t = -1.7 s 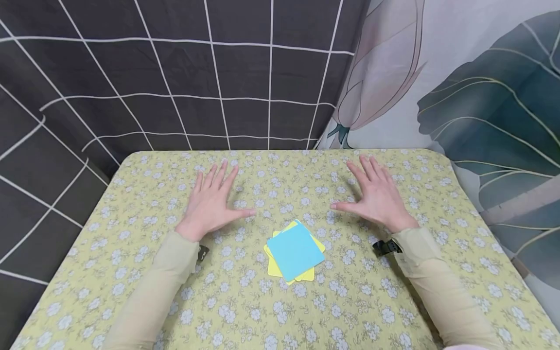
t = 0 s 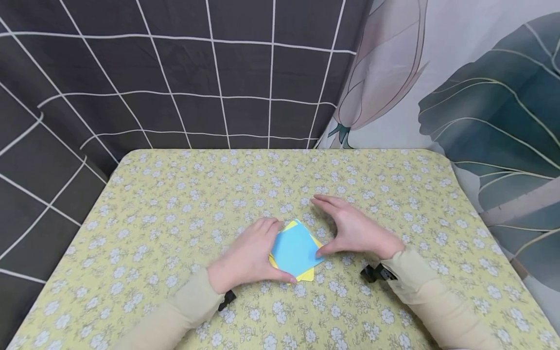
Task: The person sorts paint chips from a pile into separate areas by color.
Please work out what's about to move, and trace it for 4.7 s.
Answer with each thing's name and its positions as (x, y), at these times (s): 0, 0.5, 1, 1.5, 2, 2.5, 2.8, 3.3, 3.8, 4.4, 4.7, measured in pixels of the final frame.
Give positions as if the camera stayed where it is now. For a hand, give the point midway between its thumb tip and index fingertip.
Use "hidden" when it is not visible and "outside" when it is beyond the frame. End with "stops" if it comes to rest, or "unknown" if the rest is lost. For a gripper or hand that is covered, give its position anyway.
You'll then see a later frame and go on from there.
blue square paint chip: (295, 252) (295, 250) (292, 246) (267, 208) (252, 191) stops
left hand: (293, 251) (293, 257) (288, 249) (258, 210) (245, 191) (246, 191) (253, 193) (271, 211) (291, 246) (295, 255) (296, 259)
right hand: (317, 227) (308, 245) (306, 242) (281, 208) (266, 191) (266, 189) (270, 188) (287, 201) (299, 227) (307, 245) (308, 249)

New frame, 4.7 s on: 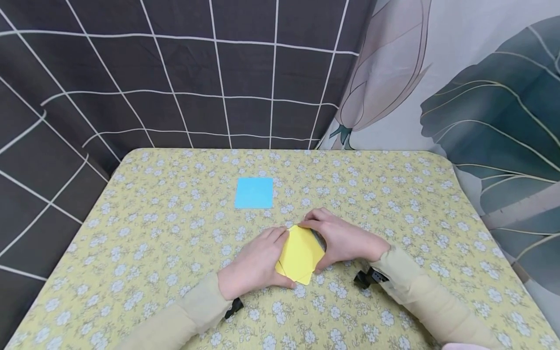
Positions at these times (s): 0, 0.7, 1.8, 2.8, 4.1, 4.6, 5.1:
yellow square paint chip: (298, 252) (303, 224) (312, 189) (315, 195) stops
left hand: (297, 259) (293, 228) (304, 190) (301, 192) (294, 244) (295, 257) (293, 258)
right hand: (309, 250) (314, 223) (323, 188) (324, 197) (317, 231) (313, 248) (313, 250)

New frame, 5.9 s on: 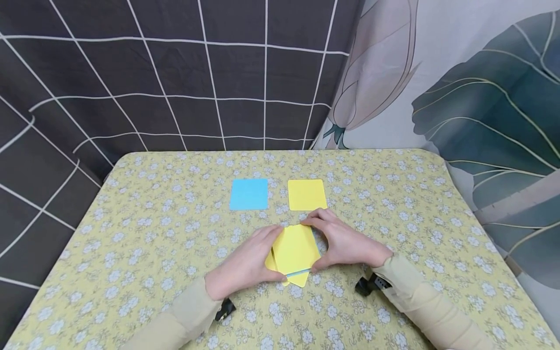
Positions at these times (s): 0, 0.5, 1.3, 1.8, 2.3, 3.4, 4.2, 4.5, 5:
yellow square paint chip: (295, 249) (301, 227) (305, 191) (308, 180) (308, 191) stops
blue square paint chip: (298, 272) (298, 272) (298, 272) (298, 272) (298, 272) (298, 272) (298, 272) (299, 250) (299, 251)
left hand: (288, 253) (292, 230) (298, 191) (300, 180) (302, 192) (298, 197) (295, 250) (295, 258) (293, 258)
right hand: (308, 248) (315, 226) (320, 192) (322, 181) (321, 192) (321, 196) (314, 233) (313, 244) (312, 248)

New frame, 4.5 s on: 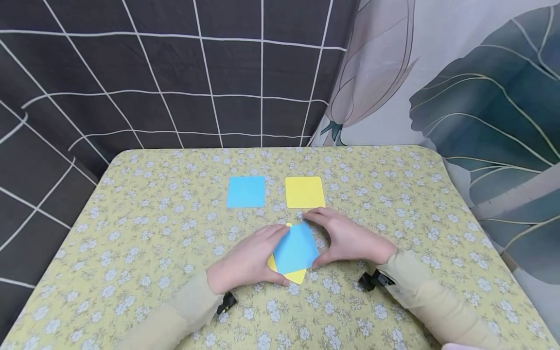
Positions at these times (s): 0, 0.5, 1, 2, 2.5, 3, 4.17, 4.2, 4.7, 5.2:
blue square paint chip: (295, 249) (296, 249) (295, 249) (281, 229) (257, 199) (245, 186) stops
left hand: (293, 256) (290, 256) (290, 256) (274, 232) (251, 201) (239, 186) (241, 188) (242, 188) (263, 210) (277, 231)
right hand: (310, 241) (310, 245) (309, 247) (296, 228) (274, 199) (260, 186) (262, 184) (263, 184) (283, 201) (298, 214)

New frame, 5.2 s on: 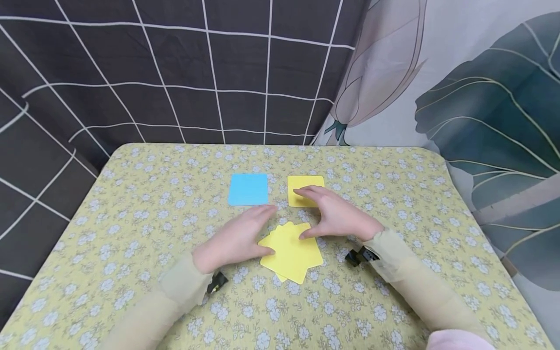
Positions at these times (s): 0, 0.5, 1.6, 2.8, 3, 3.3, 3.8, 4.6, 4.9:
yellow square paint chip: (296, 249) (296, 249) (296, 251) (299, 214) (301, 203) (304, 189) (307, 184) (307, 191) (307, 191)
left hand: (279, 230) (288, 244) (290, 252) (291, 215) (293, 205) (296, 190) (301, 183) (301, 188) (301, 188)
right hand: (300, 214) (306, 232) (310, 249) (315, 213) (318, 204) (320, 190) (322, 185) (320, 191) (319, 190)

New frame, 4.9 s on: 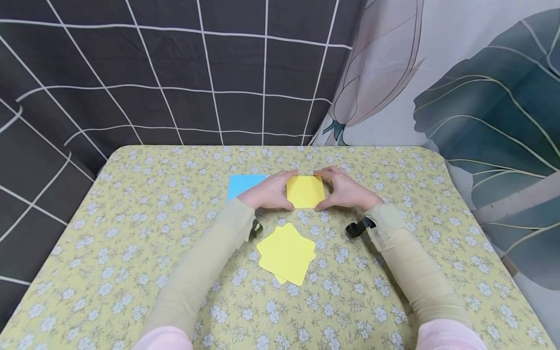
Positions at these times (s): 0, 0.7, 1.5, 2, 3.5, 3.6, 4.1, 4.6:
yellow square paint chip: (286, 253) (286, 253) (286, 253) (287, 254) (284, 240) (283, 238) (273, 219) (257, 197)
left hand: (299, 189) (293, 196) (285, 234) (281, 249) (277, 238) (276, 234) (264, 219) (248, 197)
right hand: (318, 191) (317, 195) (310, 229) (304, 251) (298, 244) (297, 241) (289, 220) (272, 198)

